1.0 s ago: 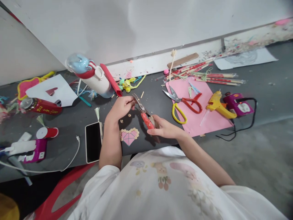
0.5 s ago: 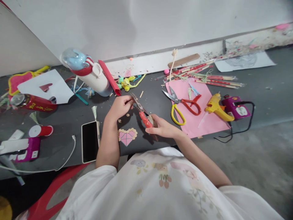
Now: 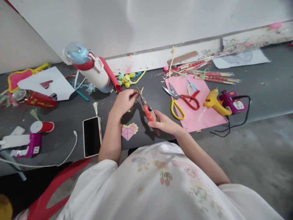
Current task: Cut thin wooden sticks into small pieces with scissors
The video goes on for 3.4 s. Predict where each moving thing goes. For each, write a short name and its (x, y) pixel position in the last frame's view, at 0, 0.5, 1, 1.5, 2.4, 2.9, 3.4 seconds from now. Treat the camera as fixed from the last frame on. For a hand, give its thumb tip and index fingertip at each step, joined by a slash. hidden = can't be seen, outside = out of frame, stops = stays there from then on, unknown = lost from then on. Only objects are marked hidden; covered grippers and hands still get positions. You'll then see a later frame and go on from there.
red-handled pliers: (146, 108) (150, 102) (143, 93) (138, 85) (140, 87) (140, 87) (137, 93)
thin wooden stick: (135, 94) (134, 85) (126, 78) (120, 71) (123, 73) (123, 74) (122, 81)
left hand: (138, 94)/(138, 97) (152, 102)/(149, 109) (151, 96)/(149, 98) (145, 89)/(145, 90) (145, 91)/(146, 92) (146, 90)/(146, 94) (124, 86)/(123, 80)
right hand: (148, 123)/(151, 118) (147, 113)/(149, 113) (141, 105)/(139, 102) (137, 99)/(136, 94) (139, 99)/(137, 96) (139, 97)/(137, 97) (141, 108)/(146, 102)

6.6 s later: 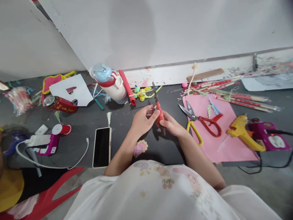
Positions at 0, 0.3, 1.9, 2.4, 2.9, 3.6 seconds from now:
red-handled pliers: (158, 108) (156, 107) hidden (147, 114) stops
thin wooden stick: (144, 92) (139, 95) (141, 98) (136, 105) (137, 105) (134, 106)
left hand: (159, 111)/(156, 108) (165, 117)/(162, 113) (145, 105)/(144, 100) (137, 104)/(138, 103) (138, 104)/(140, 106) (135, 105)/(138, 105)
right hand: (158, 121)/(156, 117) (155, 124)/(151, 111) unknown

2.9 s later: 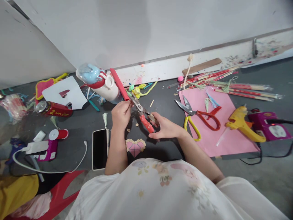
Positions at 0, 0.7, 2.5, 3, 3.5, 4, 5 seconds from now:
thin wooden stick: (130, 105) (128, 106) (129, 106) (127, 108) stops
left hand: (132, 104)/(134, 106) (129, 105)/(132, 104) (131, 105)/(132, 104) (130, 107)/(129, 116) stops

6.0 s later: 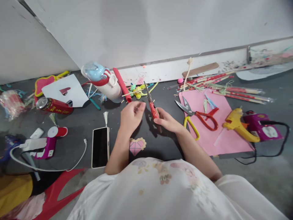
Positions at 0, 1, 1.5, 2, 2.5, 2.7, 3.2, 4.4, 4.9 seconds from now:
red-handled pliers: (152, 106) (152, 105) (153, 105) (153, 104) (144, 112) (144, 113) (145, 115) (145, 115) (155, 104)
thin wooden stick: (134, 92) (136, 90) (136, 91) (139, 92) (132, 101) (133, 103) (132, 104) (132, 104) (138, 87)
left hand: (145, 105)/(144, 104) (161, 112)/(159, 109) (160, 113)/(159, 109) (150, 104)/(147, 102) (132, 102)/(134, 100) (131, 103)/(133, 103) (129, 104)/(134, 104) (131, 103)/(134, 102) (147, 104)/(147, 102)
right hand: (153, 119)/(154, 115) (150, 118)/(148, 110) (151, 118)/(150, 113) (151, 120)/(156, 114) (149, 131)/(151, 117) (150, 132)/(149, 117) (150, 133)/(148, 118) (150, 131)/(151, 124) (154, 117)/(153, 113)

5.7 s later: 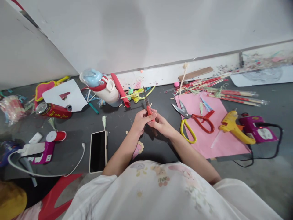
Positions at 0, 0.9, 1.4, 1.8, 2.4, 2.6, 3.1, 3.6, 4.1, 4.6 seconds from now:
red-handled pliers: (149, 109) (150, 108) (149, 109) (148, 109) (142, 117) (142, 118) (141, 118) (141, 118) (141, 118) (150, 109)
thin wooden stick: (132, 95) (134, 94) (133, 96) (133, 98) (127, 107) (127, 108) (126, 108) (126, 108) (126, 108) (132, 94)
left hand: (157, 114)/(156, 111) (157, 114)/(155, 108) (157, 115)/(155, 108) (135, 106)/(132, 99) (129, 106)/(130, 104) (128, 106)/(130, 105) (127, 106)/(130, 106) (127, 107)/(130, 106) (127, 107)/(130, 106) (141, 108)/(139, 106)
right hand: (147, 122)/(145, 113) (147, 119)/(148, 119) (148, 121)/(148, 120) (147, 124)/(152, 118) (145, 135)/(148, 124) (145, 136)/(147, 125) (146, 137)/(146, 124) (146, 135)/(146, 125) (146, 135)/(147, 126) (148, 123)/(149, 118)

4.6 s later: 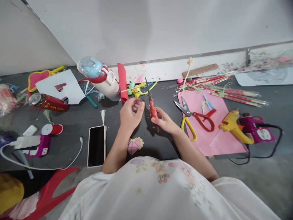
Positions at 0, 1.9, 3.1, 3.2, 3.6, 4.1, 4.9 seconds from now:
red-handled pliers: (152, 105) (146, 113) (148, 112) (149, 112) (147, 111) (148, 107) (149, 104)
thin wooden stick: (133, 89) (118, 103) (120, 103) (120, 103) (119, 103) (124, 94) (133, 88)
left hand: (143, 103)/(141, 101) (129, 96)/(127, 98) (130, 98)/(128, 97) (130, 98)/(128, 97) (129, 97)/(128, 97) (136, 97)/(137, 95) (158, 114)/(157, 108)
right hand: (150, 119)/(151, 115) (148, 131)/(145, 119) (159, 131)/(145, 123) (159, 131)/(146, 123) (157, 129)/(145, 122) (152, 123)/(146, 117) (149, 118)/(146, 108)

